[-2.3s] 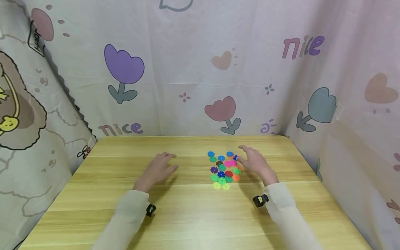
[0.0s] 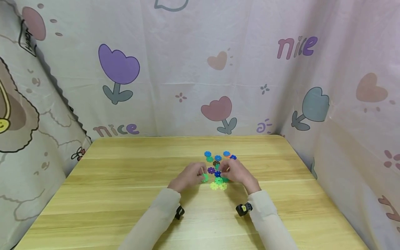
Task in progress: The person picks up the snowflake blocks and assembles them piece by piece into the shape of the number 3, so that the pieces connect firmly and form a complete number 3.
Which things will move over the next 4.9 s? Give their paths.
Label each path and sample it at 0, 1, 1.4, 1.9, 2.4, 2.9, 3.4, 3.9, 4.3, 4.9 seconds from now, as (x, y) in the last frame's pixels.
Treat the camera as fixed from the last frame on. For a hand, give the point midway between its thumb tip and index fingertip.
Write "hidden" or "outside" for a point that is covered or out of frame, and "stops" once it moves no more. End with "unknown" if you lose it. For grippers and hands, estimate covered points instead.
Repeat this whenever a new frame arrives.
light green snowflake block: (206, 178) (199, 178) (198, 180) (199, 182) (199, 181) (198, 180) (198, 176) (193, 174) (193, 176) (193, 178)
light green snowflake block: (219, 181) (215, 180) (207, 180) (205, 183) (203, 182) (202, 180) (201, 175) (198, 173) (197, 173) (196, 176)
left hand: (201, 178) (194, 181) (192, 183) (193, 185) (194, 185) (192, 183) (191, 180) stops
right hand: (217, 176) (209, 179) (201, 178) (198, 180) (198, 180) (197, 178) (197, 173) (206, 180) (206, 189) (205, 184)

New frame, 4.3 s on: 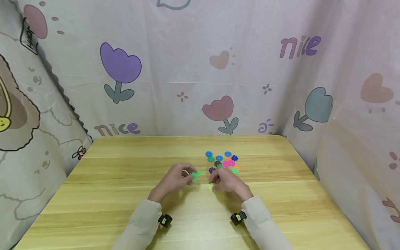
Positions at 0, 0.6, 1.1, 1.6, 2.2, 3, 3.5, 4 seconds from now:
yellow snowflake block: (211, 186) (211, 184) (209, 179) (208, 179) (207, 179) (208, 181) (206, 174) (204, 175)
right hand: (207, 189) (206, 185) (204, 178) (201, 177) (202, 178) (202, 180) (203, 174) (202, 175)

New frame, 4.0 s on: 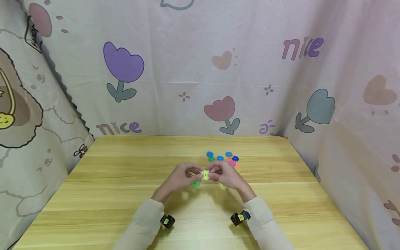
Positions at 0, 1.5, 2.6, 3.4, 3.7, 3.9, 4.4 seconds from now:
yellow snowflake block: (205, 175) (201, 176) (200, 174) (200, 171) (198, 170) (199, 172) (197, 178)
yellow snowflake block: (223, 186) (221, 184) (207, 171) (207, 169) (205, 168) (204, 169) (202, 172)
right hand: (203, 174) (216, 185) (203, 175) (201, 173) stops

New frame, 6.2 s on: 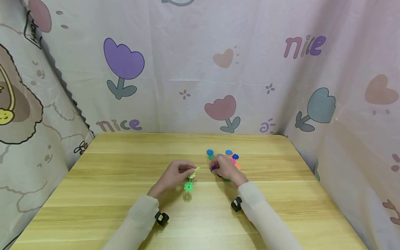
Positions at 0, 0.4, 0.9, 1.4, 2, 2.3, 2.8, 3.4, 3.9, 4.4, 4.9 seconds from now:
light green snowflake block: (189, 187) (190, 188) (191, 189) (190, 190) (189, 192) (188, 192) (187, 194) (193, 193) (196, 198) stops
light green snowflake block: (190, 181) (191, 182) (192, 182) (192, 184) (191, 186) (190, 185) (190, 188) (195, 186) (195, 191) stops
yellow snowflake block: (192, 175) (193, 176) (194, 178) (194, 179) (193, 181) (193, 181) (192, 183) (196, 180) (195, 185) stops
purple snowflake block: (213, 168) (213, 168) (207, 167) (205, 170) (205, 172) (204, 173) (204, 175) (205, 170) (202, 172) stops
right hand: (207, 171) (207, 170) (201, 166) (199, 168) (198, 171) (197, 171) (197, 173) (200, 168) (202, 166) (216, 174) (215, 176)

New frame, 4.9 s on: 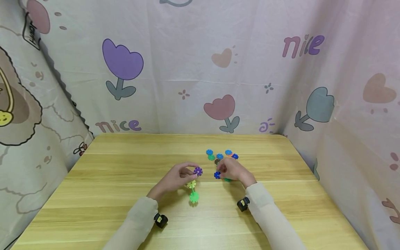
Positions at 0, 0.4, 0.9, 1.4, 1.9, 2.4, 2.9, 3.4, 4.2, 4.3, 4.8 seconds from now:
purple snowflake block: (198, 172) (197, 171) (197, 171) (197, 170) (197, 170) (198, 170) (198, 172) (197, 171) (191, 170) (191, 170) (190, 174)
dark blue snowflake block: (217, 175) (217, 174) (212, 171) (209, 169) (207, 169) (205, 168) (204, 170) (202, 168) (196, 168) (197, 167) (192, 168)
right hand: (215, 176) (212, 178) (207, 172) (204, 170) (202, 171) (200, 171) (201, 172) (197, 171) (207, 164) (209, 165) (217, 167)

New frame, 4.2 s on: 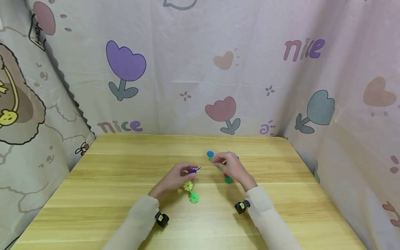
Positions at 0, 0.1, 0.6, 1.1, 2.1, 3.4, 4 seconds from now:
red snowflake block: (226, 175) (226, 175) (226, 175) (228, 173) (223, 170) (204, 169) (204, 170)
right hand: (208, 165) (210, 166) (218, 169) (222, 174) (216, 170) (198, 168) (198, 169)

